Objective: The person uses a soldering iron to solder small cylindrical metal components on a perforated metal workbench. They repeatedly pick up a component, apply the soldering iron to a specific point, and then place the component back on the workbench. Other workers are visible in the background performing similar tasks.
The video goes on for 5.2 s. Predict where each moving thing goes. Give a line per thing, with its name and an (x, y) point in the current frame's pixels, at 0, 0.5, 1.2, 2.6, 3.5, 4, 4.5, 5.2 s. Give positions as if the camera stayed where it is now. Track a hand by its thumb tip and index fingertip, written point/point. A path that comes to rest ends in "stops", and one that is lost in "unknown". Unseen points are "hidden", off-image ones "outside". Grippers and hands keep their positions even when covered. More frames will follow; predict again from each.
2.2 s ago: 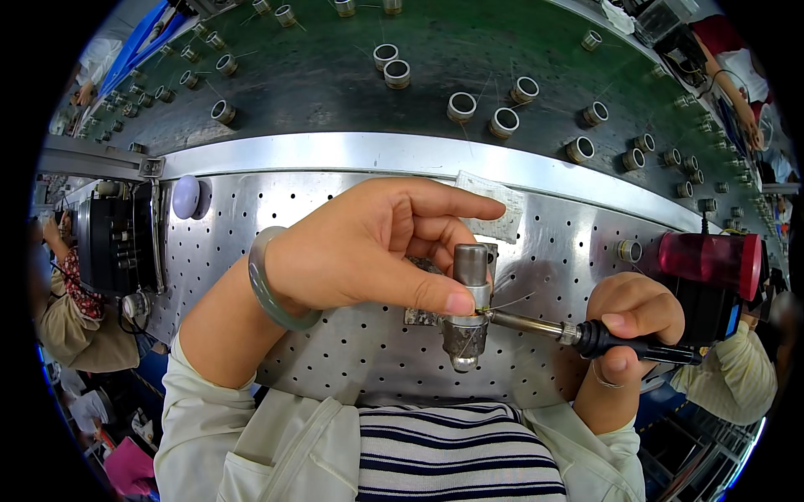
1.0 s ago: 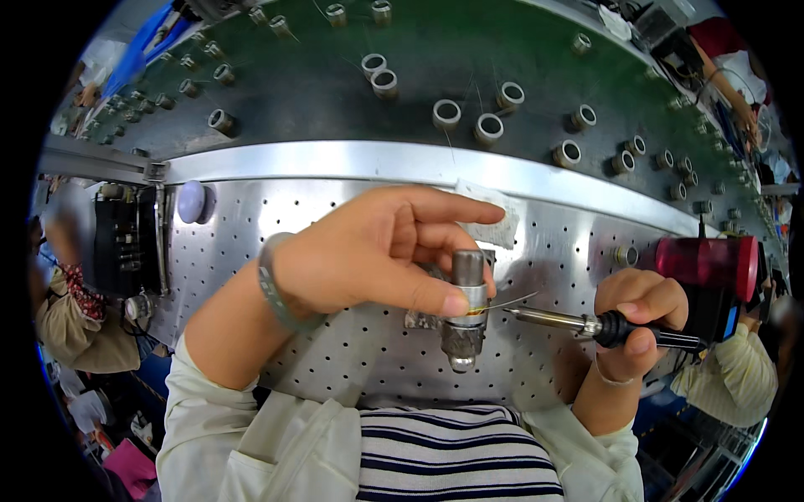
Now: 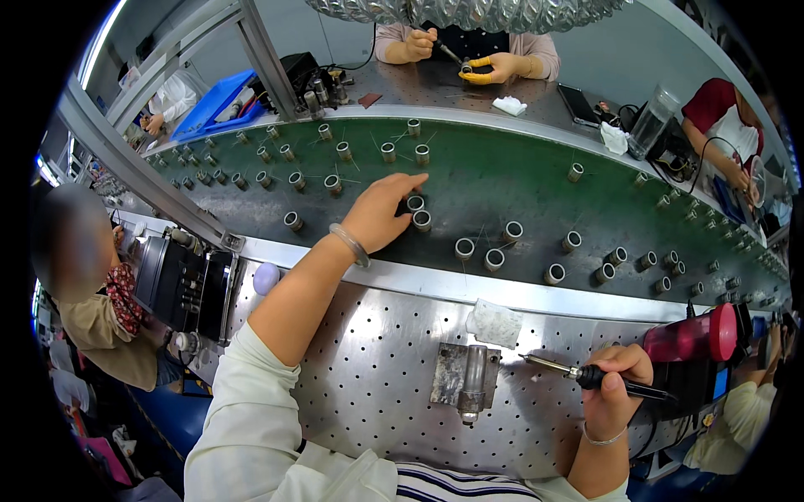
black-handled soldering iron: (588, 376) (584, 381) (585, 380) (563, 399) (563, 405) (579, 400) (567, 394) (565, 401)
small metal cylinder with wire leads: (416, 203) (392, 249) (475, 373) (483, 378) stops
left hand: (410, 216)/(424, 186) (398, 263)/(398, 243) (473, 371)/(498, 338) (464, 393)/(470, 376) (477, 376)/(509, 326) (468, 380)/(505, 323) stops
right hand: (609, 377)/(607, 367) (605, 380)/(602, 371) (603, 380)/(602, 369) (572, 411)/(583, 384) (562, 423)/(579, 395) (588, 412)/(597, 386) (573, 405)/(586, 380) (567, 416)/(580, 388)

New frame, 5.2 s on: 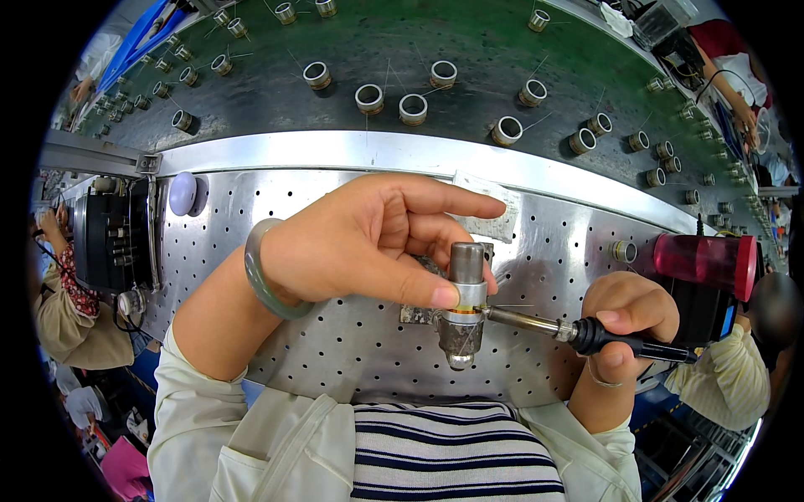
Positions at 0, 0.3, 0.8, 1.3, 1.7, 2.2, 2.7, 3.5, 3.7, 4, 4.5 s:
black-handled soldering iron: (587, 335) (597, 335) (588, 336) (613, 306) (603, 303) (602, 306) (604, 315) (587, 335) stops
small metal cylinder with wire leads: (467, 300) (468, 300) (465, 301) (257, 36) (247, 44) (237, 53) stops
small metal cylinder with wire leads: (317, 75) (317, 75) (317, 75) (317, 75) (317, 75) (334, 112) (471, 275) (482, 297) (485, 297) (488, 298) (494, 299)
left hand: (446, 307)/(493, 210) (455, 311)/(490, 207) (455, 305)/(491, 207) (299, 50)/(295, 20) (261, 63)/(272, 40) (340, 127)/(344, 103) (447, 278)/(472, 244) (449, 322)/(460, 296) (449, 324)/(455, 302) unknown
right hand: (589, 357)/(607, 317) (599, 359)/(616, 317) (598, 355)/(612, 315) (643, 315)/(634, 289) (627, 311)/(623, 286) (629, 315)/(623, 289) (630, 324)/(622, 298) (594, 350)/(607, 320) (589, 362)/(607, 324) stops

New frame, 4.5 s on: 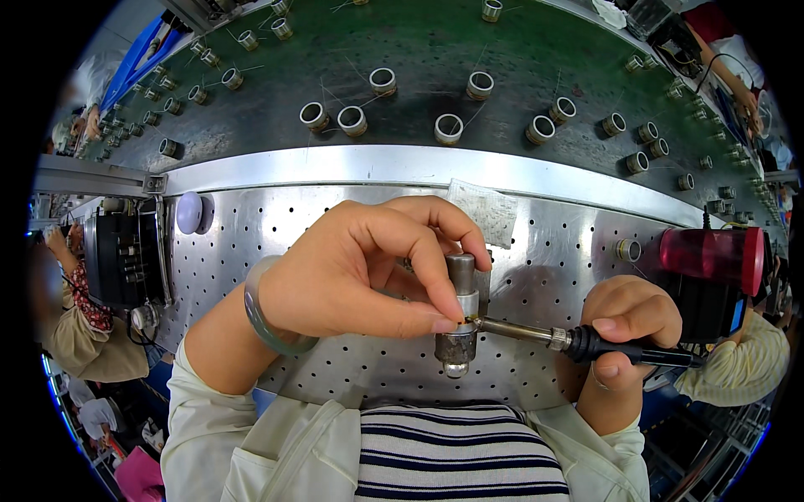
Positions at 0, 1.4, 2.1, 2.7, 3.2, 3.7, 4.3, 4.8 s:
black-handled soldering iron: (583, 343) (599, 330) (623, 318) (681, 314) (718, 332) (693, 296) (610, 256) (611, 254)
small metal cylinder with wire leads: (465, 309) (468, 312) (471, 308) hidden hidden (650, 285) stops
small metal cylinder with wire leads: (314, 117) (314, 117) (314, 117) hidden hidden hidden (256, 131) (218, 139)
left hand: (440, 332)/(445, 311) (456, 324)/(493, 223) (464, 323)/(499, 220) (561, 205)/(589, 185) (614, 283)/(622, 272) (551, 162)/(569, 122) (269, 150)/(256, 109) (226, 139)/(219, 123)
right hand: (580, 371)/(604, 328) (603, 347)/(621, 310) (644, 326)/(643, 299) (677, 322)/(696, 309) (717, 341)/(725, 328) (691, 304)/(700, 298) (626, 255)/(630, 256) (630, 255)/(631, 255)

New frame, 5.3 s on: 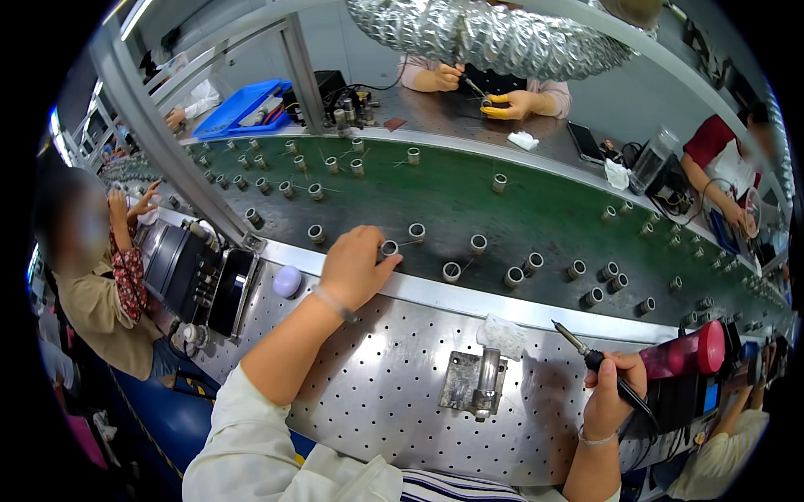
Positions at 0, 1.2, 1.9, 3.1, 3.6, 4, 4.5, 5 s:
black-handled soldering iron: (595, 361) (594, 389) (569, 404) (566, 405) (565, 405) (580, 400) (572, 398) (567, 399)
small metal cylinder with wire leads: (389, 250) (492, 378) stops
left hand: (401, 264)/(383, 250) (471, 367)/(503, 331) (489, 386)/(511, 362) (480, 383)/(496, 367) (492, 381)/(521, 340) (486, 375)/(517, 330) (486, 383)/(512, 338) (484, 383)/(513, 338)
right hand: (608, 359)/(608, 361) (616, 387)/(608, 381) (575, 413)/(585, 392) (566, 419)/(578, 394) (563, 421)/(578, 395) (587, 411)/(595, 389) (576, 408)/(587, 385) (572, 409)/(582, 385)

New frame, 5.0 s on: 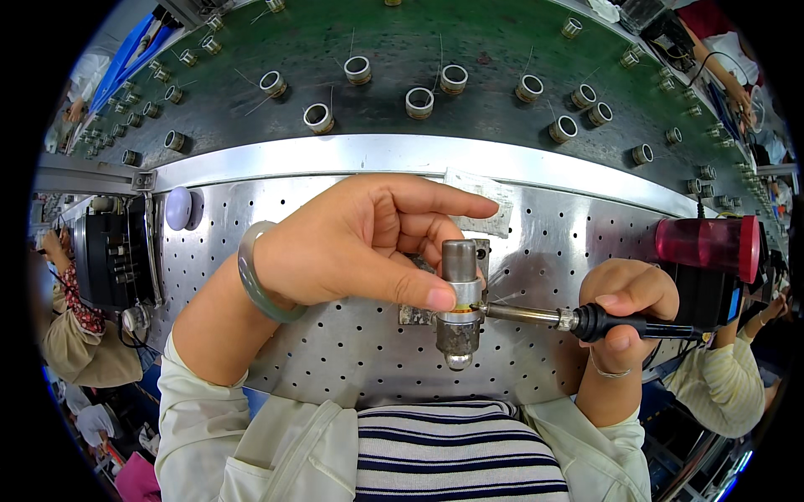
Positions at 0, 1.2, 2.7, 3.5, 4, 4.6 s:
black-handled soldering iron: (589, 323) (580, 333) (607, 296) (614, 322) (589, 327) (583, 328)
small metal cylinder with wire leads: (462, 297) (451, 301) (185, 83) stops
small metal cylinder with wire leads: (273, 84) (273, 84) (240, 92) (464, 306) stops
left hand: (446, 308)/(485, 209) (442, 313)/(478, 207) (242, 98)/(249, 74) (443, 308)/(491, 270) (446, 309)/(493, 256) (451, 313)/(495, 244)
right hand: (598, 340)/(612, 299) (576, 358)/(601, 314) (635, 308)/(627, 280) (632, 336)/(636, 301) (593, 345)/(614, 305) (583, 346)/(604, 309)

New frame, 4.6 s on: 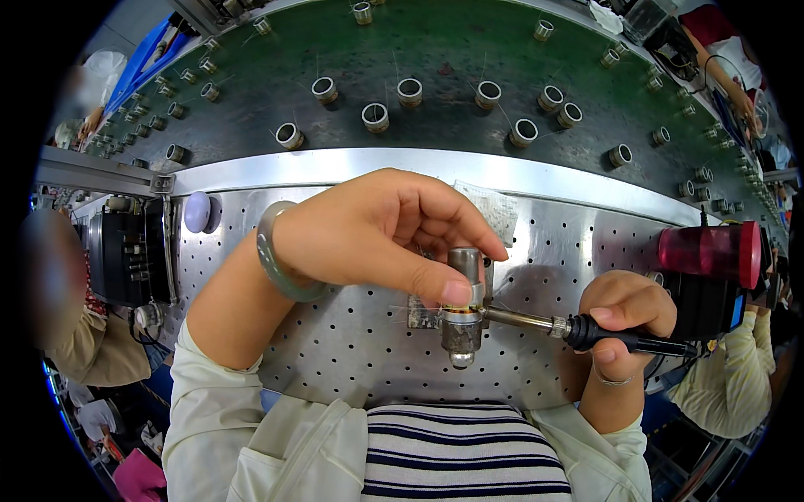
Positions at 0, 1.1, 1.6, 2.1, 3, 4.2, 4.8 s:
left hand: (454, 313)/(497, 251) (444, 314)/(505, 234) (441, 318)/(497, 229) (456, 317)/(512, 221) stops
right hand: (581, 348)/(601, 313) (604, 342)/(617, 302) (604, 341)/(615, 300) (603, 335)/(614, 302) (593, 343)/(609, 305) (592, 348)/(610, 312) (584, 347)/(606, 312)

